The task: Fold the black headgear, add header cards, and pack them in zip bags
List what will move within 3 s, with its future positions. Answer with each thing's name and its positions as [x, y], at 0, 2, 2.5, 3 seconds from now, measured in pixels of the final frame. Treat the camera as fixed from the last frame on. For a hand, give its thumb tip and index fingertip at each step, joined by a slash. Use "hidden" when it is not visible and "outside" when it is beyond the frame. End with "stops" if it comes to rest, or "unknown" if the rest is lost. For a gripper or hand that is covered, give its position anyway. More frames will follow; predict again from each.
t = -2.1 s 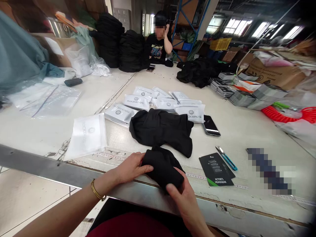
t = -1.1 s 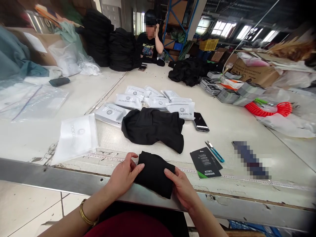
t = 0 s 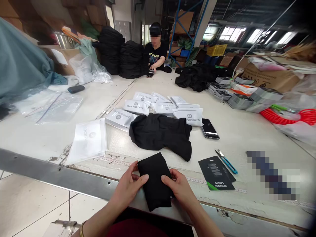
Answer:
black headgear: [155, 181] hidden [149, 174] [151, 181]
left hand: [147, 171]/[140, 158] [128, 148]/[128, 146] [143, 168]/[148, 156] [147, 167]/[147, 158]

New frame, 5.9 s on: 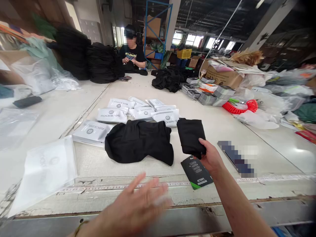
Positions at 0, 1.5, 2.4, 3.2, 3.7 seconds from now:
black headgear: [191, 137] [181, 144] stops
black headgear: [140, 141] [128, 191] [134, 185] [139, 139] [139, 142]
frosted Rockbros zip bag: [91, 133] [91, 133] [91, 133] [91, 133] [78, 133]
left hand: [149, 202]/[156, 191] [126, 174]/[126, 163] [125, 180]/[128, 163] [122, 139]/[123, 128] [97, 140]/[99, 132]
right hand: [196, 139]/[191, 142] [144, 175]/[139, 162] [159, 158]/[151, 155] [148, 144]/[148, 137] [125, 154]/[125, 144]

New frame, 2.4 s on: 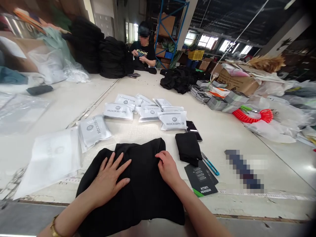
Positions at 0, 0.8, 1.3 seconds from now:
black headgear: [136, 184] [144, 138] [144, 141]
frosted Rockbros zip bag: [94, 130] [94, 130] [86, 126]
left hand: [127, 178]/[131, 161] [127, 136]/[129, 125] [102, 134]/[104, 126]
right hand: [162, 160]/[155, 155] [152, 144]/[153, 137] [128, 151]/[129, 141]

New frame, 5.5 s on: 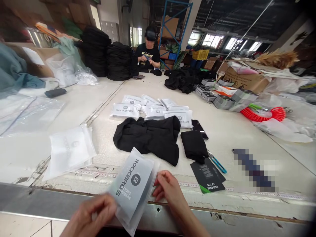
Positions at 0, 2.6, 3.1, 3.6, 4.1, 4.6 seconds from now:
frosted Rockbros zip bag: [132, 188] [132, 170] [100, 155] [92, 151] stops
black headgear: [136, 192] hidden [166, 171] [154, 188] [157, 188] [151, 185]
black and green header card: [130, 188] hidden [171, 160] [156, 174] [161, 181] [161, 177]
left hand: [118, 197]/[119, 198] [113, 149]/[116, 157] [90, 134]/[88, 143] [146, 165]/[145, 159] [150, 166]/[150, 162] [149, 163]/[147, 163]

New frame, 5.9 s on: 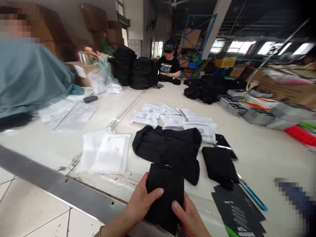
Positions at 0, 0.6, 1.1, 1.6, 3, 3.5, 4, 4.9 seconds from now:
frosted Rockbros zip bag: [113, 153] [113, 153] [114, 152] [113, 144] stops
black headgear: [165, 196] [164, 199] [162, 201] [171, 202] [161, 203] [163, 176] [164, 193] [181, 207]
left hand: [162, 188]/[159, 174] [133, 165]/[131, 153] [124, 162]/[118, 149] [150, 168]/[150, 158] [157, 182]/[158, 170] [160, 179]/[159, 176] [163, 187]/[163, 175] [167, 192]/[169, 184]

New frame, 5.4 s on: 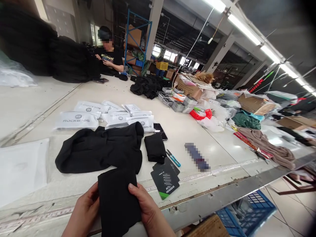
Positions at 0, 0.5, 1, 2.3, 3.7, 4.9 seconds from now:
black headgear: [101, 149] [97, 148] [86, 149] [55, 174] outside outside
black headgear: [119, 199] [135, 188] [152, 157] [134, 148] stops
left hand: [106, 192]/[109, 182] [104, 170]/[106, 160] [61, 152]/[67, 152] [79, 176]/[91, 174] outside [78, 203]/[78, 182]
right hand: [130, 186]/[121, 183] [140, 176]/[135, 174] [156, 156]/[156, 150] [84, 198]/[96, 166] [141, 206]/[135, 210] [124, 169]/[122, 164]

